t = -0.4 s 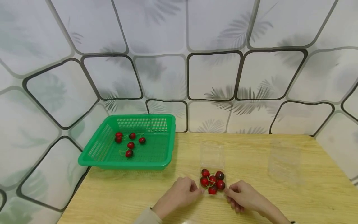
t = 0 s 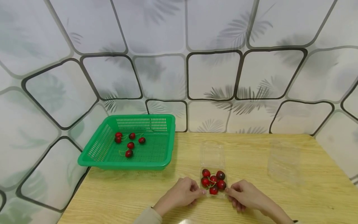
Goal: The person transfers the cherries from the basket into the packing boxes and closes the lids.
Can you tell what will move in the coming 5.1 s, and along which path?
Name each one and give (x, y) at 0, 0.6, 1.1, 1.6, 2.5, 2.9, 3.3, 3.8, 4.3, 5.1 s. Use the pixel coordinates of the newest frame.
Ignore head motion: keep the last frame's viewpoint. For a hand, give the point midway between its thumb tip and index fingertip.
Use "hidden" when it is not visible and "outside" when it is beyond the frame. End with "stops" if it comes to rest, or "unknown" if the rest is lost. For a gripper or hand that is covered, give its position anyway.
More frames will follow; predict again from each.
clear plastic clamshell box: (213, 170) (215, 170) (215, 171) (214, 169) (214, 169) (214, 172) (214, 175) (214, 177) stops
right hand: (227, 194) (234, 150) (227, 142) (226, 139) (225, 141) (225, 150) (224, 158) (220, 172) (220, 182) (224, 180)

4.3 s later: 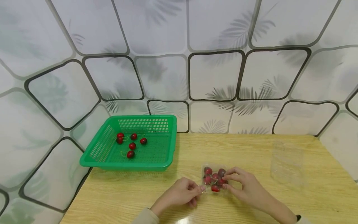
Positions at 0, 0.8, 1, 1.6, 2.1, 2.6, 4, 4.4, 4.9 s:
right hand: (222, 184) (226, 181) (231, 184) (230, 198) stops

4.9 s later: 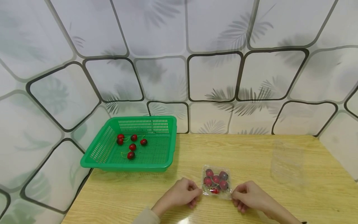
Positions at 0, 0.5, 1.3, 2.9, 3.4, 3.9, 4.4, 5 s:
clear plastic clamshell box: (216, 182) (216, 182) (215, 180) (239, 151) stops
clear plastic clamshell box: (287, 163) (287, 163) (287, 163) (287, 163) (286, 165) (286, 166) (280, 166) (253, 170)
left hand: (201, 195) (199, 190) (193, 197) (188, 197) (189, 188) (161, 158) (141, 149) (128, 148)
right hand: (232, 197) (229, 179) (219, 187) (285, 158) unknown

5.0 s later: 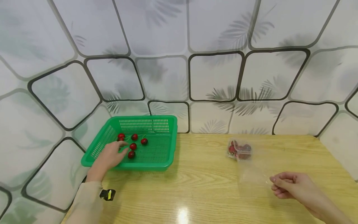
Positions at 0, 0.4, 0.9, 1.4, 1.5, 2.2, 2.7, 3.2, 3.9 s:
clear plastic clamshell box: (253, 169) (227, 176) (211, 183) (212, 184) stops
pair of red cherries: (132, 151) (132, 151) (132, 151) (132, 151) (132, 151) (134, 151) (132, 151) (134, 144) (146, 139)
left hand: (129, 147) (126, 147) (124, 148) (126, 150) (126, 150) (126, 149) (127, 149) (129, 144) (141, 141)
right hand: (270, 181) (245, 191) (230, 200) (232, 207) (232, 209) (227, 210) stops

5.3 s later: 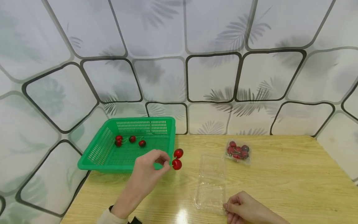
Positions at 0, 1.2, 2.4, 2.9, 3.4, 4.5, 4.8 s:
pair of red cherries: (178, 159) (201, 187) (214, 197) (217, 198) stops
left hand: (168, 162) (193, 189) (207, 200) (206, 201) (207, 200) (204, 193) (196, 180)

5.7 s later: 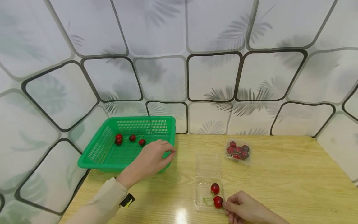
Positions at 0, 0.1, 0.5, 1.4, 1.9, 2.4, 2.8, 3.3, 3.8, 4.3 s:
pair of dark red cherries: (137, 140) (137, 140) (137, 140) (137, 140) (137, 140) (140, 144) (142, 145) (143, 147) (146, 141) (145, 141)
left hand: (175, 154) (173, 151) (162, 141) (150, 131) (148, 134) (148, 143) (145, 145) (148, 146) (147, 142) (149, 135)

